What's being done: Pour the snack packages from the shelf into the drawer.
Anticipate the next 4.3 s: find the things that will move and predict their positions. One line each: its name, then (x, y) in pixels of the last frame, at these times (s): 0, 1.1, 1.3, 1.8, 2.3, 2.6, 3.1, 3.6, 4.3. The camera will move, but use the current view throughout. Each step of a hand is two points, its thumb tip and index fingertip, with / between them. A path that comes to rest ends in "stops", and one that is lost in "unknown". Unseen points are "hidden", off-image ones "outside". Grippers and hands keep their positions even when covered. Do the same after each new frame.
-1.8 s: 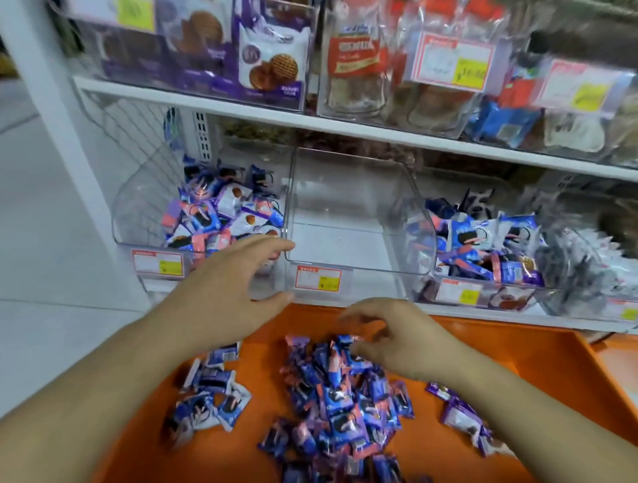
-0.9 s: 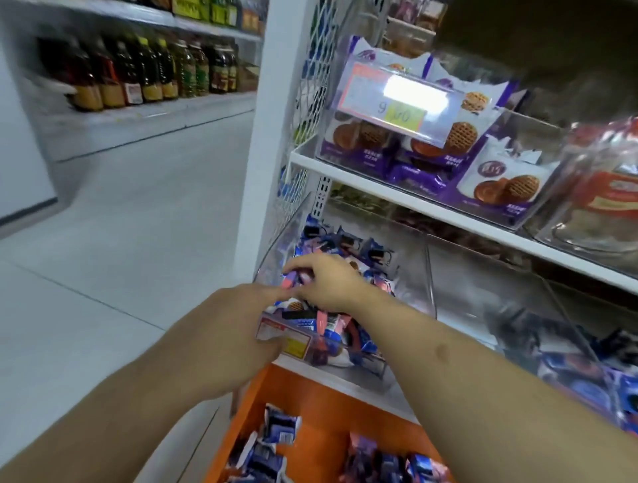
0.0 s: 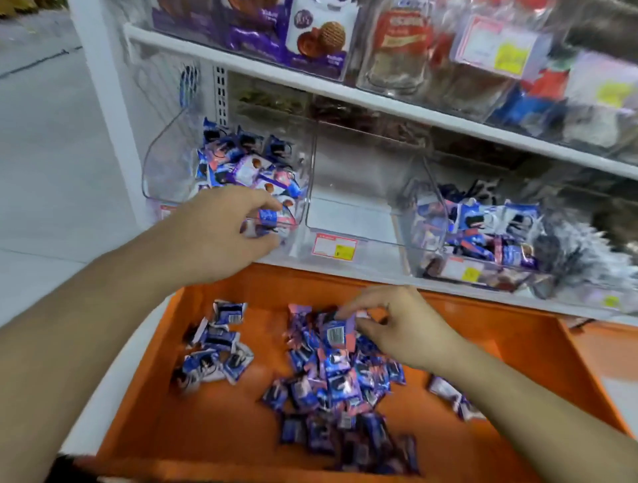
blue and pink cookie packet: (286, 182) (286, 182) (287, 183) (268, 142) (338, 245) (363, 342) hidden hidden hidden
purple and white waffle packet: (252, 168) (264, 178) (273, 191) (241, 147) (284, 252) (326, 281) (367, 292) (493, 342) hidden
purple and white waffle packet: hidden hidden hidden hidden hidden hidden hidden (409, 317) (482, 306)
left hand: (279, 233)/(281, 199) (276, 189)/(269, 143) (289, 202)/(293, 156) (267, 149)/(264, 128) (316, 257)/(315, 214) (361, 286)/(354, 255) (410, 264)/(399, 249) (414, 333)/(421, 272) (474, 335)/(475, 293)
right hand: (361, 321)/(340, 320) (299, 189)/(300, 154) (298, 187)/(296, 151) (298, 188)/(304, 148) (350, 258)/(349, 240) (380, 339)/(380, 301) (387, 314)/(398, 274) (512, 353)/(495, 310) (474, 325)/(477, 299)

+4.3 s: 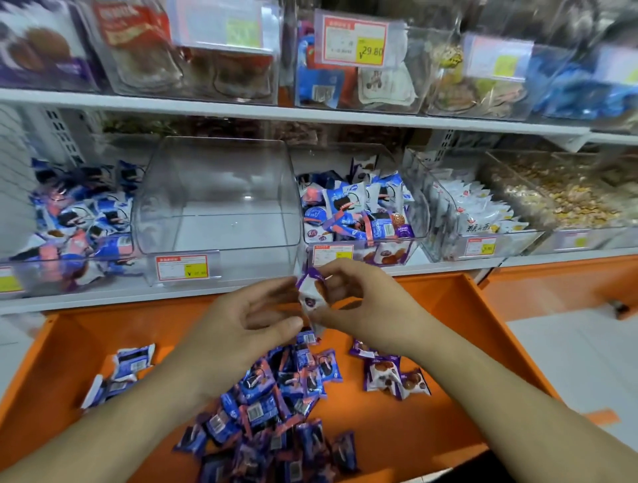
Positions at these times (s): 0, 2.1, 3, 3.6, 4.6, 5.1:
bunch of blue and white cookie packets: hidden (136, 204) (147, 221) (221, 284) (143, 407) (143, 407)
blue and white cookie packet: hidden hidden outside (94, 266) (124, 326) (80, 338)
lilac snack packet: hidden hidden outside (166, 290) (156, 334) (164, 347)
left hand: (300, 326)/(301, 281) outside outside (113, 338)/(104, 255) (109, 340)/(115, 283) (96, 361)/(105, 307)
right hand: (309, 313)/(314, 285) (28, 229)/(33, 175) outside (122, 308)/(123, 263) (104, 378)/(137, 279) (118, 383)/(148, 303)

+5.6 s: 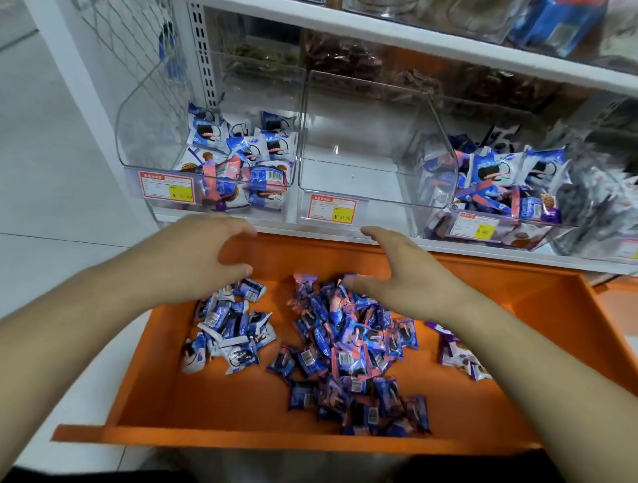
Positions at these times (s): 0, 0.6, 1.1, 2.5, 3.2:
blue and pink cookie packet: (222, 179) (222, 179) (209, 165) (254, 176) hidden
purple and white waffle packet: (199, 158) (199, 158) (199, 158) (240, 148) (359, 233)
left hand: (249, 265)/(257, 229) (190, 210)/(189, 147) (166, 200)/(163, 138) (184, 115)/(191, 102) (377, 239)/(374, 226)
right hand: (344, 281)/(363, 223) (292, 189)/(285, 157) (193, 173)/(178, 151) (257, 173)/(250, 134) (400, 274)/(403, 215)

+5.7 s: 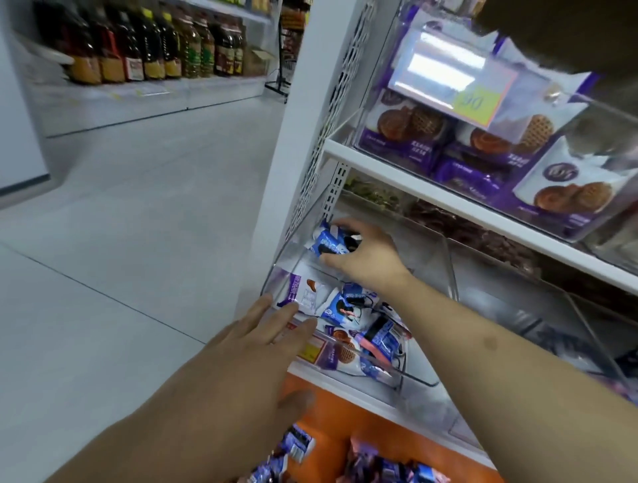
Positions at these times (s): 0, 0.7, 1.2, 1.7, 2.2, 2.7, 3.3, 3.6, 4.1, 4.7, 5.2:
handful of blue and white cookie packets: (334, 240) outside outside hidden hidden hidden hidden hidden hidden hidden hidden
purple and white waffle packet: (303, 293) (303, 293) (303, 293) (303, 293) (315, 285) (374, 324) (410, 279) (522, 388) outside outside hidden
blue and pink cookie packet: (382, 339) (382, 339) (382, 339) hidden hidden hidden (422, 269) (461, 345) outside stops
left hand: (322, 383)/(331, 304) (326, 401)/(325, 318) (329, 396)/(335, 321) (312, 363)/(314, 296) (309, 355)/(318, 292) (312, 361)/(314, 298) (361, 353)/(354, 289) (597, 469)/(564, 398) outside outside outside
right hand: (320, 256)/(329, 223) outside/(300, 467) outside (370, 306)/(363, 287) (315, 306)/(328, 264) (383, 355)/(381, 309) (407, 321)/(413, 295) (509, 470)/(503, 394) outside outside outside

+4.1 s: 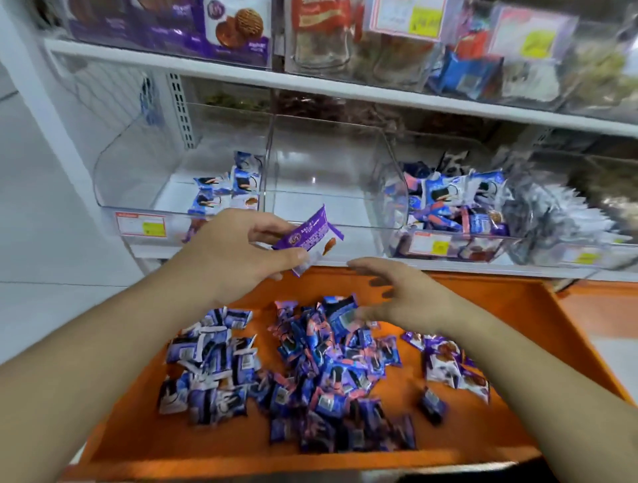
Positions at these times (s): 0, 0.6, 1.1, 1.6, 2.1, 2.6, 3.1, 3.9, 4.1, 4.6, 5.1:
purple and white waffle packet: (310, 240) (487, 293) hidden hidden hidden hidden hidden hidden hidden hidden hidden
blue and white cookie packet: (246, 182) (246, 182) (246, 182) (246, 182) (251, 177) (251, 171) (243, 168) (211, 294) (209, 315) stops
left hand: (308, 258)/(308, 237) (394, 299)/(387, 266) (317, 266)/(324, 246) (221, 195)/(222, 153) (262, 195)/(265, 156) (259, 192)/(250, 148) (248, 169)/(239, 156) (214, 309)/(206, 285) (209, 338)/(201, 287) (252, 377)/(273, 345) (240, 379)/(256, 357)
right hand: (353, 313)/(347, 262) (483, 301)/(483, 283) (425, 253)/(416, 219) (264, 203)/(245, 158) (261, 220)/(244, 172) (257, 217)/(238, 167) (260, 220)/(241, 173) (304, 315)/(285, 271) (319, 315)/(301, 283) (332, 334)/(316, 317) (343, 342)/(330, 327)

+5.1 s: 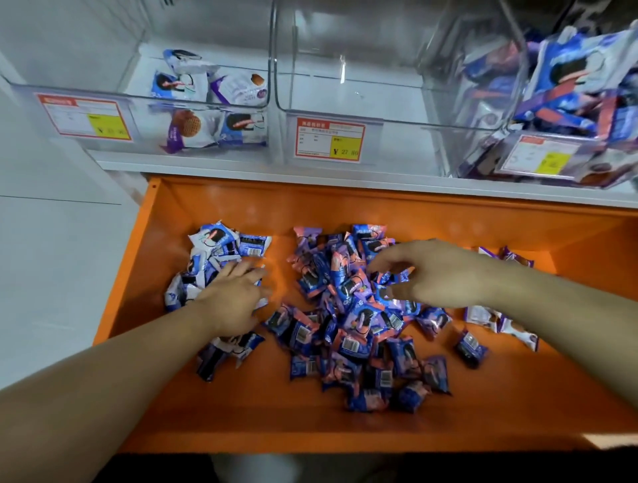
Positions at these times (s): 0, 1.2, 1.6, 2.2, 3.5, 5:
blue and pink cookie packet: (471, 349) (410, 262) hidden hidden hidden hidden
blue and white cookie packet: (179, 87) (179, 87) (179, 87) (179, 87) outside (461, 204)
purple and white waffle packet: (240, 87) (240, 87) (240, 87) (240, 87) (182, 73) hidden
left hand: (258, 317)/(275, 292) (317, 268)/(315, 252) (336, 250)/(337, 215) (127, 98)/(129, 45) outside (422, 186)/(423, 179)
right hand: (387, 290)/(368, 270) (417, 266)/(418, 254) (413, 249)/(408, 227) (266, 116)/(230, 79) outside (459, 234)/(446, 155)

